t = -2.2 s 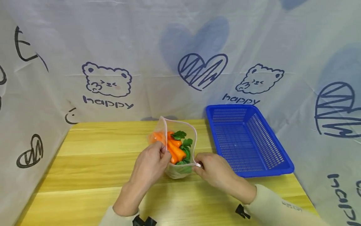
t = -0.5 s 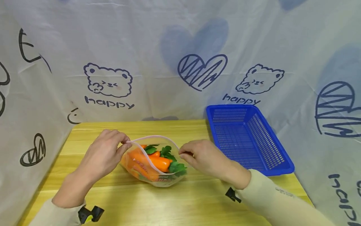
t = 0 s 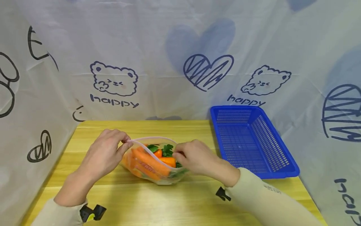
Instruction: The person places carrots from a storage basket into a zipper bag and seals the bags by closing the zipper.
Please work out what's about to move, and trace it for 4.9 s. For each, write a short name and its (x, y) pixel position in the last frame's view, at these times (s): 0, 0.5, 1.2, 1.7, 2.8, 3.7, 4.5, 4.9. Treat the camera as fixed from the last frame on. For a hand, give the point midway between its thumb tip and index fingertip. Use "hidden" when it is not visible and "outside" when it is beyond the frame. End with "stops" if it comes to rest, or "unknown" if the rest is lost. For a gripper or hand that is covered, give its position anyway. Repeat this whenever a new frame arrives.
clear zipper bag of carrots: (155, 161) (155, 160) (168, 158) (171, 158) (171, 148) (162, 161) (157, 162) (158, 159)
left hand: (132, 144) (127, 141) (127, 147) (135, 145) (138, 125) (147, 141) (137, 139) (129, 139)
right hand: (178, 157) (191, 159) (206, 139) (204, 144) (216, 134) (178, 154) (196, 149) (194, 152)

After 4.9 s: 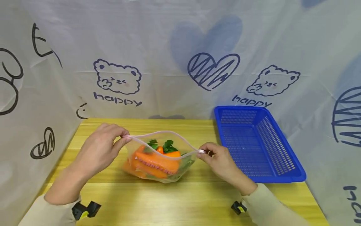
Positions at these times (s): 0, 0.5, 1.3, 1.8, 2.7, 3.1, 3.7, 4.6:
clear zipper bag of carrots: (160, 159) (171, 159) (170, 159) (173, 165) (168, 165) stops
left hand: (132, 139) (136, 145) (132, 144) (182, 145) (198, 147) (193, 147) (193, 149) (189, 148)
right hand: (197, 153) (207, 147) (207, 147) (203, 147) stops

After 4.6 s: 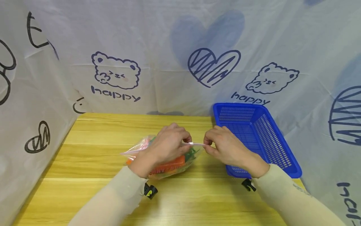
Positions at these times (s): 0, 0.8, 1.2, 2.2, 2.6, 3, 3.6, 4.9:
clear zipper bag of carrots: (166, 162) (166, 161) (169, 159) (173, 155) (174, 153) (175, 152) (168, 155) hidden
left hand: (189, 144) (181, 143) (175, 143) (160, 141) (152, 139) (142, 136) (125, 135) unknown
right hand: (203, 145) (202, 144) (206, 143) (213, 142) (216, 141) (218, 139) (211, 136) unknown

